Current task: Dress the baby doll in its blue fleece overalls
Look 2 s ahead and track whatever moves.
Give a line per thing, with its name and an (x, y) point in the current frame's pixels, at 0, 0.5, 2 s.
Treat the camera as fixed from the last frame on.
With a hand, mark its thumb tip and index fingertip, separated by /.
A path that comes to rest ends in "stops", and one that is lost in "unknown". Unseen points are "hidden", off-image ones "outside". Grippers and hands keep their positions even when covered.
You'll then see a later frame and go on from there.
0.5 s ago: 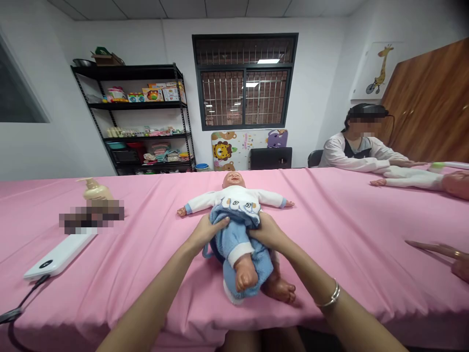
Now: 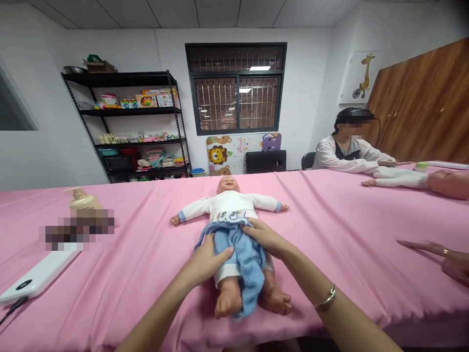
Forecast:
blue fleece overalls: (239, 254) (244, 241) (244, 275)
left hand: (227, 249)/(221, 240) (216, 245)/(202, 221) (243, 235)/(244, 234)
right hand: (241, 227)/(234, 227) (240, 212)/(236, 199) unknown

